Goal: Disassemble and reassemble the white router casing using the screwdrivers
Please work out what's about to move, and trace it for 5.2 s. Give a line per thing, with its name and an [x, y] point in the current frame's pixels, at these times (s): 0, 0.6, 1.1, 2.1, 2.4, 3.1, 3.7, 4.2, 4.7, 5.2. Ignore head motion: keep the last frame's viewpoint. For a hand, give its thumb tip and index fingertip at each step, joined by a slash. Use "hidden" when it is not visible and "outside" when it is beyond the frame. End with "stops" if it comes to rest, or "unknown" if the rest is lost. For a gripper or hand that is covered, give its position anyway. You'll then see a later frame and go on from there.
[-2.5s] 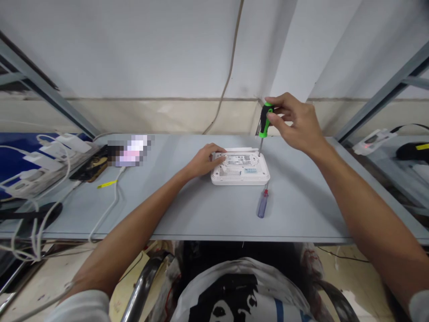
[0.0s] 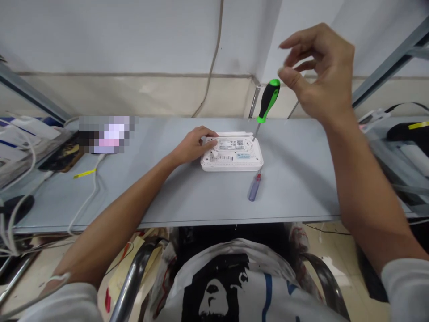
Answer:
green and black screwdriver: [265, 109] [265, 113] [264, 111] [265, 109] [259, 112] [257, 109] [259, 112] [259, 108] [255, 113] [257, 112]
left hand: [216, 142]/[219, 139] [217, 142]/[218, 139] [217, 144]/[218, 140] [217, 143]/[218, 140] [216, 144]/[217, 141] [213, 145]/[216, 142] [211, 171]/[222, 134] [211, 171]/[221, 137] [207, 169]/[218, 138] [206, 163]/[214, 137]
right hand: [273, 75]/[277, 54] [265, 85]/[272, 61] [264, 86]/[275, 68] [270, 78]/[278, 54] [262, 86]/[267, 69] [264, 90]/[269, 56] [254, 100]/[250, 90] [254, 107]/[245, 72] [261, 97]/[254, 86] [257, 95]/[254, 83]

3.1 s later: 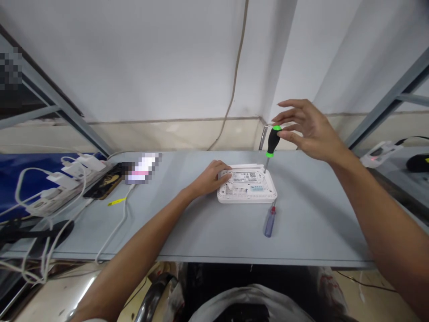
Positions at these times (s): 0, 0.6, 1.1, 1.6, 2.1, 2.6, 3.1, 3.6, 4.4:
green and black screwdriver: [271, 148] [273, 150] [273, 149] [270, 151] [271, 150] [275, 150] [274, 152] [274, 150] [241, 168]
left hand: [232, 176]/[234, 172] [230, 200]/[239, 166] [230, 200]/[239, 168] [227, 198]/[236, 169] [225, 193]/[232, 167] [227, 192]/[236, 170] [229, 195]/[238, 173] [232, 196]/[238, 173] [231, 199]/[240, 173]
right hand: [276, 135]/[278, 111] [268, 141]/[264, 134] [268, 148]/[259, 123] [274, 140]/[267, 131] [270, 139]/[266, 129] [271, 140]/[264, 133] [269, 138]/[265, 135] [266, 135]/[265, 133] [250, 147]/[243, 145]

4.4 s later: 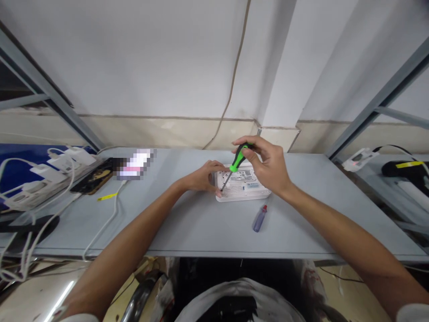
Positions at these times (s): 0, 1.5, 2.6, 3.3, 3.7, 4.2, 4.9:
green and black screwdriver: [234, 166] [218, 160] [222, 161] [220, 160] [221, 157] [220, 161] [226, 161]
left hand: [223, 198]/[232, 173] [223, 191]/[226, 172] [224, 188]/[229, 166] [225, 189]/[229, 166] [225, 189]/[227, 165] [225, 190]/[229, 168] [226, 190]/[228, 170]
right hand: [243, 148]/[237, 145] [215, 153]/[216, 149] [225, 139]/[219, 134] [224, 151]/[219, 132] [221, 154]/[221, 133] [226, 144]/[218, 137] [221, 153]/[221, 128]

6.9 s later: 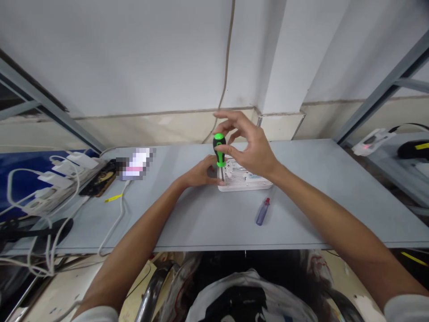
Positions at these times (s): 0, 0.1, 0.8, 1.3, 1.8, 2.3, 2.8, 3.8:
right hand: [211, 150]/[215, 117] [212, 150]/[215, 118] [216, 148]/[212, 120] [210, 152]/[211, 122] [215, 149]/[211, 126] [211, 150]/[207, 132] [206, 159]/[201, 145] [211, 153]/[193, 136]

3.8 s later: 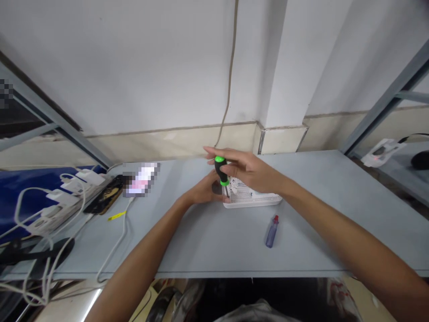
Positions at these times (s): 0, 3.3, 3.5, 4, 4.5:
green and black screwdriver: [223, 178] [238, 152] [277, 155] [296, 185] [289, 190]
left hand: [231, 200]/[231, 174] [242, 203]/[235, 172] [241, 204]/[235, 172] [225, 197]/[230, 173] [228, 192]/[230, 173]
right hand: [219, 169]/[200, 152] [232, 145]/[236, 114] [268, 127]/[271, 115] [278, 167]/[278, 162] [277, 169]/[276, 167]

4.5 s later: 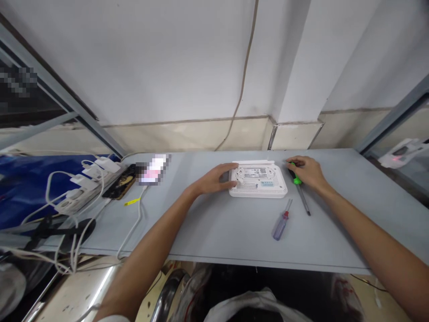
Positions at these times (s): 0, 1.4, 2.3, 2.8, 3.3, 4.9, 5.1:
green and black screwdriver: [299, 185] [290, 184] [288, 184] [288, 185] [287, 185] [291, 183] [308, 149]
left hand: [238, 184]/[240, 166] [237, 184]/[241, 165] [237, 182]/[241, 164] [233, 176]/[234, 156] [241, 186]/[237, 155] [237, 173]/[238, 163] [237, 174]/[239, 163]
right hand: [288, 164]/[286, 162] [287, 162]/[282, 162] [284, 165]/[279, 165] [283, 163]/[279, 165] [279, 164]/[274, 166] [287, 167]/[283, 161] [320, 138]/[329, 125]

